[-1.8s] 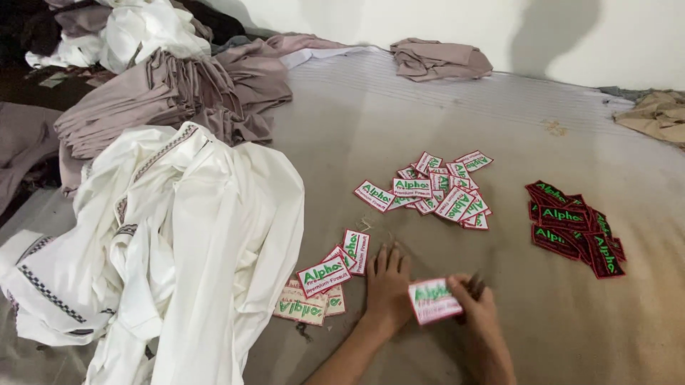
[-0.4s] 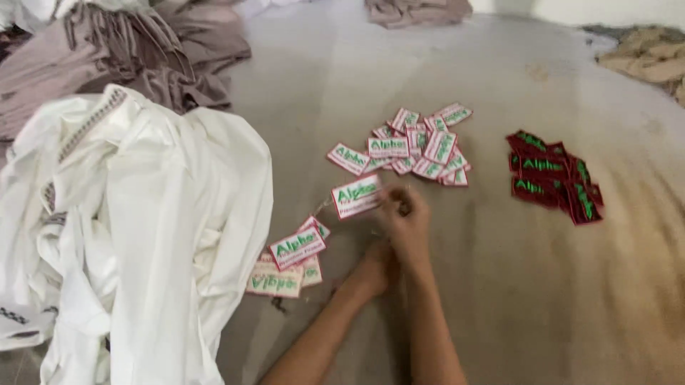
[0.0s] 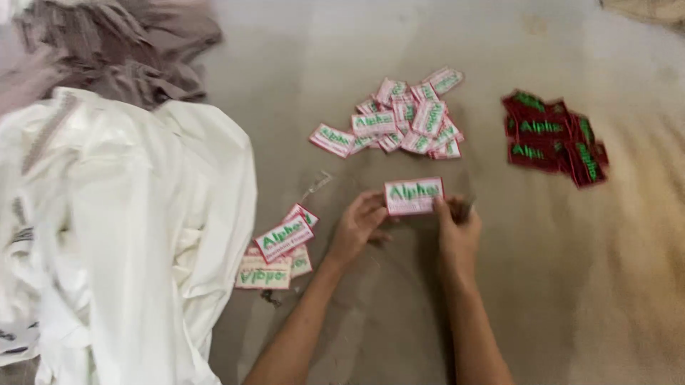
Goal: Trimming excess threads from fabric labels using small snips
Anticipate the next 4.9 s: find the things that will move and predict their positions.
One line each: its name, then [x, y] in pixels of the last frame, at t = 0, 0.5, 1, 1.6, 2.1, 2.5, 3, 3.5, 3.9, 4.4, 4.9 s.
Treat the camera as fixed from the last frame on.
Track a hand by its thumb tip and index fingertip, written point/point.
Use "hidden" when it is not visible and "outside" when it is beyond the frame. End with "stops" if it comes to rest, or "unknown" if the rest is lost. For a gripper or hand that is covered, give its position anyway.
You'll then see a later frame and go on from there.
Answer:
small metal thread snips: [462, 211] [457, 212] [432, 221] [428, 223] [417, 229] [413, 228] [416, 224] [412, 219] [393, 219] [399, 215] [409, 217]
white Alpha label with red border: [414, 196] [406, 197] [381, 211] [380, 217] [374, 240] [371, 243] [382, 244] [387, 237] [383, 230] [390, 230] [390, 229]
left hand: [385, 210]/[385, 192] [388, 212]/[384, 203] [393, 214]/[385, 217] [370, 201]/[373, 206] [388, 215]/[388, 207] [373, 203]/[375, 205] [377, 205]/[382, 212] [377, 206]/[382, 211] [376, 204]/[380, 211] [383, 211]/[384, 216] [369, 202]/[371, 205]
right hand: [438, 200]/[441, 206] [426, 200]/[437, 204] [401, 213]/[406, 207] [400, 214]/[403, 211] [387, 221]/[388, 219] [385, 225]/[383, 223] [394, 218]/[391, 224] [409, 224]/[421, 213] [384, 225]/[400, 220] [391, 221]/[406, 221] [392, 218]/[414, 213]

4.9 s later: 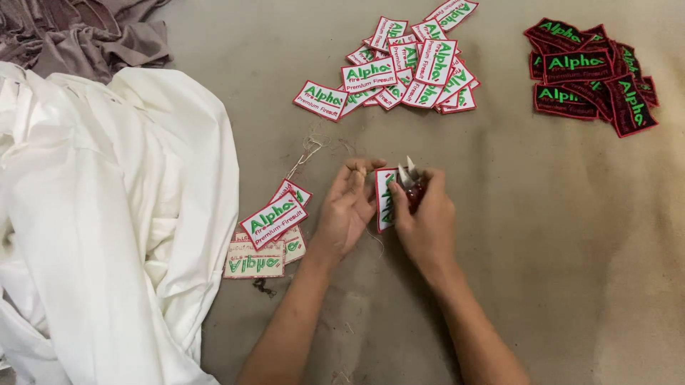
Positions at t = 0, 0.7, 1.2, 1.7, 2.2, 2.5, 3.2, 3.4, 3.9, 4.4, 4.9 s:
small metal thread snips: [411, 182] [429, 184] [408, 184] [405, 182] [407, 180] [405, 180] [405, 181] [405, 183] [403, 182] [406, 178] [391, 188]
white Alpha label with red border: [391, 198] [381, 191] [369, 189] [373, 198] [376, 202] [378, 201] [371, 196] [371, 198] [369, 201] [366, 201] [365, 197]
left hand: [360, 170]/[363, 173] [393, 188]/[383, 176] [379, 184]/[371, 170] [383, 188]/[375, 187] [383, 194]/[379, 191] [388, 198]/[381, 193] [379, 180]/[379, 188] [378, 177]/[378, 189] [378, 180]/[376, 197] [371, 182]/[367, 197] [372, 179]/[372, 180]
right hand: [391, 185]/[417, 176] [405, 183]/[400, 181] [396, 188]/[413, 175] [394, 188]/[411, 178] [400, 184]/[411, 178] [398, 186]/[409, 186] [396, 189]/[408, 180] [397, 189]/[408, 179] [395, 188]/[405, 179] [405, 182]/[411, 181] [388, 194]/[397, 186]

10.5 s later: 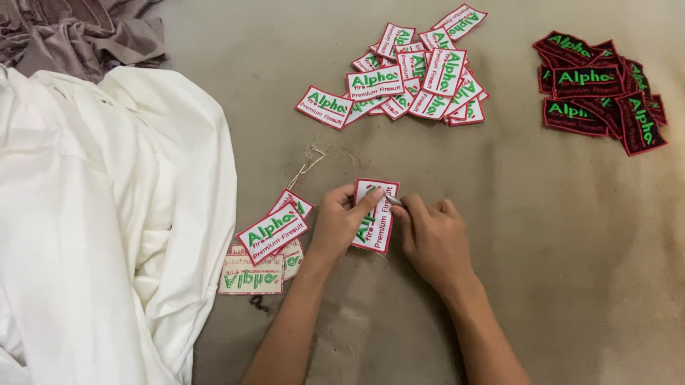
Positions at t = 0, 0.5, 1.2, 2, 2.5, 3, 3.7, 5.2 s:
small metal thread snips: [395, 201] [408, 196] [399, 198] stops
right hand: [396, 209]/[402, 210] [407, 203]/[402, 205] [391, 207]/[400, 193] [390, 208]/[401, 191] [392, 207]/[400, 191] stops

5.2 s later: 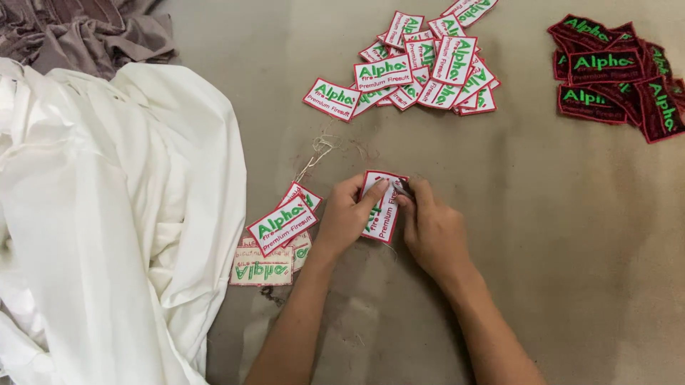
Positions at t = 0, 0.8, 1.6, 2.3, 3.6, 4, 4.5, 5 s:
small metal thread snips: [406, 190] [402, 193] [428, 195] [408, 195] stops
white Alpha label with red border: [381, 206] [378, 205] [387, 199] [398, 197] [404, 186] [407, 190] [400, 191] [398, 185]
left hand: [385, 183]/[384, 203] [384, 184]/[382, 206] [379, 182]/[393, 188] [389, 183]/[389, 179] [390, 183]/[391, 177] [395, 188]/[395, 184] [393, 184]/[398, 182] [388, 183]/[387, 180]
right hand: [399, 198]/[407, 188] [405, 202]/[407, 197] [412, 198]/[429, 184] [396, 205]/[409, 198] stops

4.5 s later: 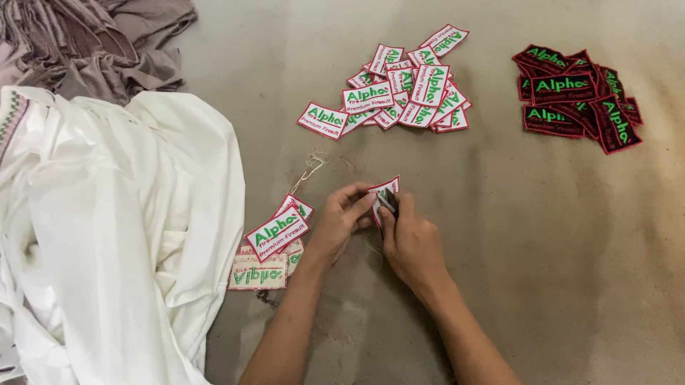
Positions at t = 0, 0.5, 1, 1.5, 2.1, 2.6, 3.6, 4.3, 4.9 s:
small metal thread snips: [390, 202] [392, 204] [391, 203] [396, 207] [390, 205] [393, 207] [392, 205] [416, 208] [423, 236]
white Alpha label with red border: [384, 200] [382, 194] [383, 195] [391, 201] [385, 202] [386, 204] [386, 207] [389, 210] [392, 254]
right hand: [384, 210]/[393, 203] [381, 209]/[395, 204] [380, 211]/[393, 205] [384, 211]/[396, 204] [382, 212]/[393, 206] [385, 212]/[396, 209] [389, 209]/[393, 205] [393, 202]/[411, 194] [389, 241]/[392, 239]

